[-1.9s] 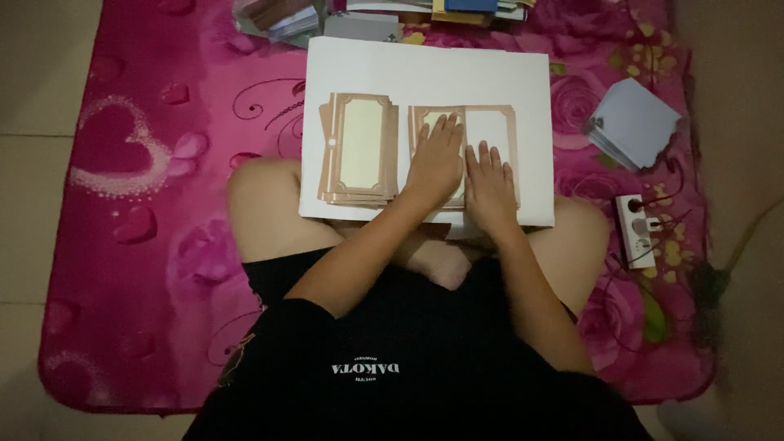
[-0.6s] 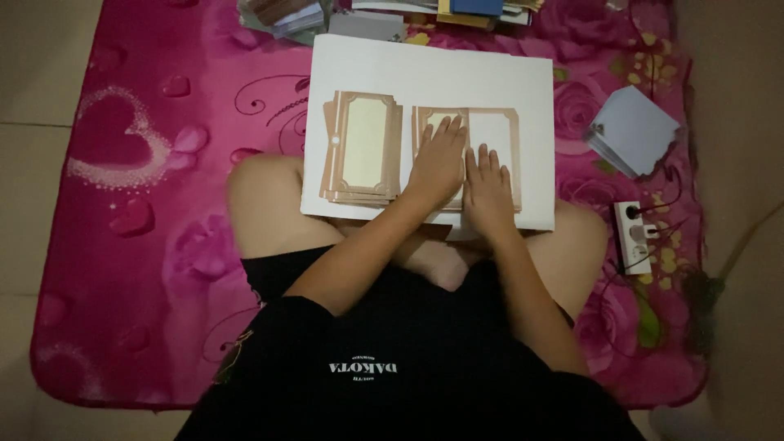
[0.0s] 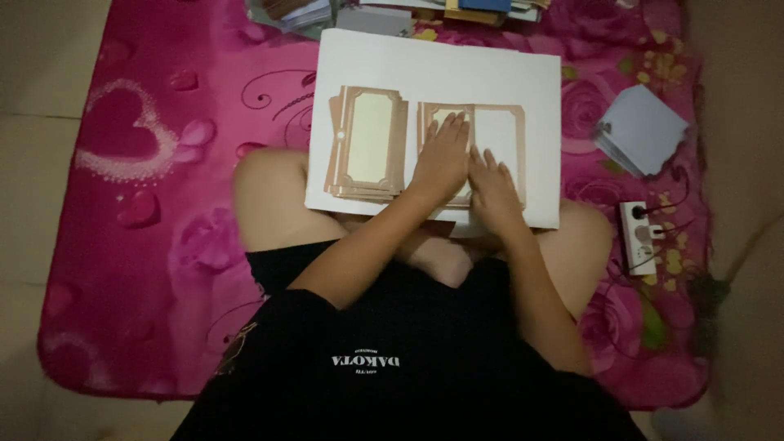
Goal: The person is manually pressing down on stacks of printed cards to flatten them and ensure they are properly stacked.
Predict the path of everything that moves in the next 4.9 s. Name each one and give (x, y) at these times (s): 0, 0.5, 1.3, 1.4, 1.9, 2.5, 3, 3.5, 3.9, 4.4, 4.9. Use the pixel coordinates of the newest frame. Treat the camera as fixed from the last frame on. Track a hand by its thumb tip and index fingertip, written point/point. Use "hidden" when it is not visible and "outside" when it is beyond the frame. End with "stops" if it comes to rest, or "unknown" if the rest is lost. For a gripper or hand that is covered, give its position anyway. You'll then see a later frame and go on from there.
left hand: (462, 149)/(468, 124) (463, 153)/(470, 126) (464, 154)/(471, 128) (465, 155)/(471, 129) (463, 153)/(471, 129) (472, 138)/(478, 108) (466, 148)/(469, 116) stops
right hand: (479, 186)/(466, 149) (476, 150)/(477, 120) (479, 175)/(479, 143) (479, 179)/(479, 145) (478, 160)/(477, 129) (479, 166)/(481, 139) (476, 164)/(479, 135) (477, 143)/(479, 116) (475, 162)/(477, 133) (475, 174)/(478, 144) (475, 166)/(478, 136)

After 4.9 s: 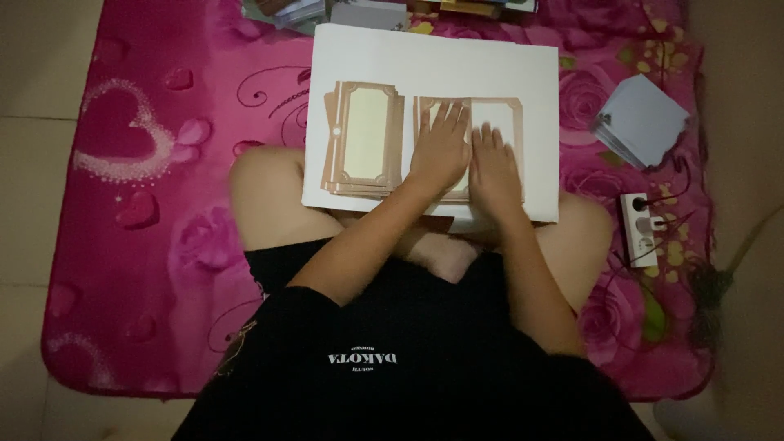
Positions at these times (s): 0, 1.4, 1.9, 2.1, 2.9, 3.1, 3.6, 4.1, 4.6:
left hand: (462, 142)/(466, 110) (476, 129)/(476, 95) (462, 146)/(465, 114) (463, 146)/(464, 113) (462, 146)/(465, 112) (461, 143)/(464, 112) (463, 144)/(465, 110) (469, 129)/(467, 97) (463, 139)/(461, 106)
right hand: (471, 160)/(474, 129) (476, 172)/(480, 140) (473, 153)/(468, 123) (472, 173)/(469, 141) (472, 148)/(476, 120) (475, 129)/(477, 101) (470, 144)/(472, 115) (468, 151)/(474, 122) (476, 173)/(467, 140)

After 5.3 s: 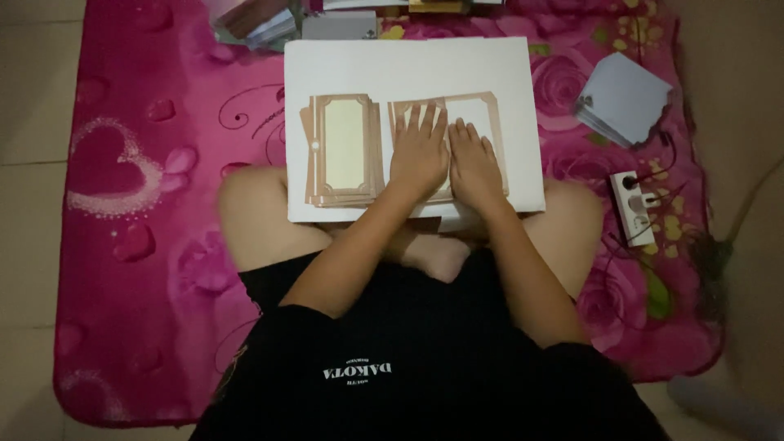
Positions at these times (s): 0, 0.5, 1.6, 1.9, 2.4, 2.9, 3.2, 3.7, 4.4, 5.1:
brown-bordered cream folding card: (420, 148) (421, 152) (423, 152) (420, 158) (427, 151) (430, 150) (429, 147) (425, 147) (347, 152) (348, 152)
left hand: (440, 142)/(442, 111) (439, 144)/(438, 113) (449, 129)/(446, 102) (448, 158)/(446, 129) (455, 217)/(460, 170) (457, 208)/(469, 161) (457, 201)/(466, 170) (419, 191)/(450, 161) (417, 173)/(416, 145) (463, 169)/(465, 142)
right hand: (455, 154)/(451, 125) (453, 168)/(453, 141) (455, 161)/(455, 134) (454, 163)/(453, 135) (469, 123)/(465, 102) (473, 122)/(472, 101) (479, 122)/(478, 99) (480, 122)/(478, 100) (486, 142)/(487, 132) (494, 159)/(513, 137)

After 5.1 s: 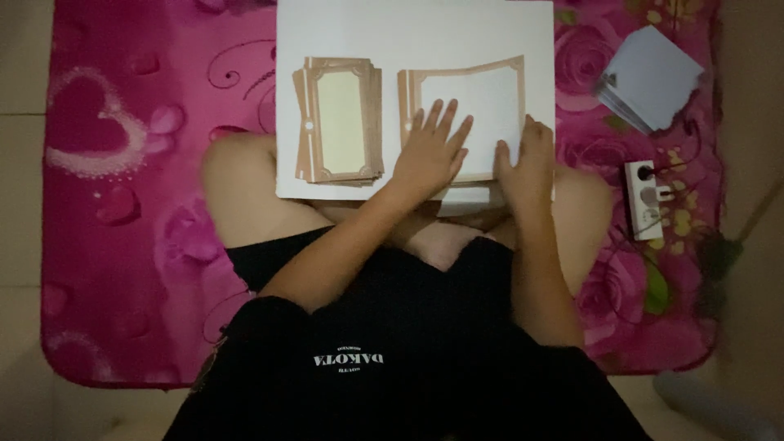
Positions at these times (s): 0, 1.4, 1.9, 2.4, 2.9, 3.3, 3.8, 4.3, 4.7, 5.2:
brown-bordered cream folding card: (464, 124) (440, 126) (441, 128) (441, 128) (441, 129) (437, 131) stops
left hand: (465, 148)/(471, 117) (446, 137)/(456, 105) (448, 139)/(451, 101) (450, 140)/(451, 103) (448, 139)/(450, 103) (469, 113)/(469, 80) (451, 119)/(459, 84) stops
right hand: (500, 140)/(524, 116) (470, 149)/(460, 112) (476, 149)/(470, 115) (475, 132)/(467, 97) (475, 117)/(477, 86) (468, 148)/(472, 117) (467, 132)/(469, 99) (468, 149)/(469, 118) (468, 133)/(462, 97) (472, 110)/(470, 76)

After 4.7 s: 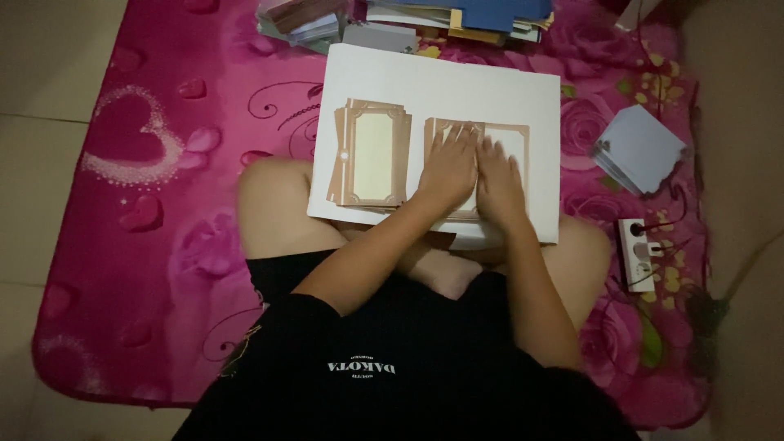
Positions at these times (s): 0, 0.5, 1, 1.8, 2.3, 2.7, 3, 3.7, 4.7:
right hand: (484, 175)/(479, 144) (489, 155)/(487, 126) (483, 166)/(486, 138) (485, 167)/(488, 139) (485, 160)/(486, 132) (481, 184)/(485, 157) (483, 174)/(482, 146) (485, 184)/(486, 157) (484, 162)/(486, 134)

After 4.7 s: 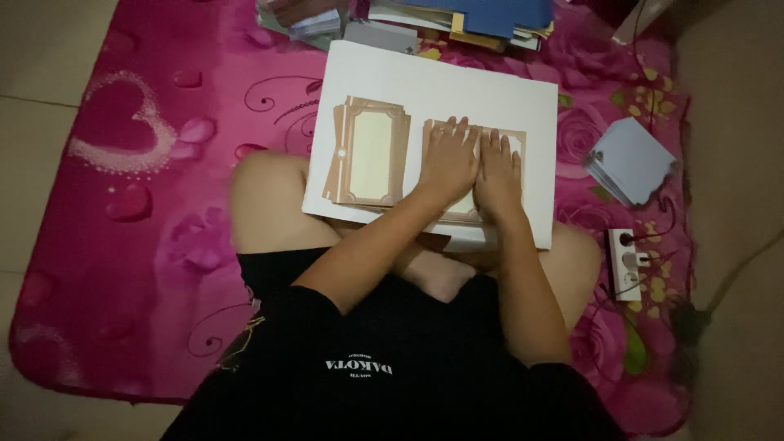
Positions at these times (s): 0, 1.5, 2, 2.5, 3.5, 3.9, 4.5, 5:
right hand: (481, 165)/(484, 137) (482, 165)/(486, 139) (482, 159)/(485, 133) (479, 169)/(484, 142) (481, 181)/(484, 154) (482, 166)/(482, 139) (482, 170)/(483, 141) (480, 163)/(485, 136)

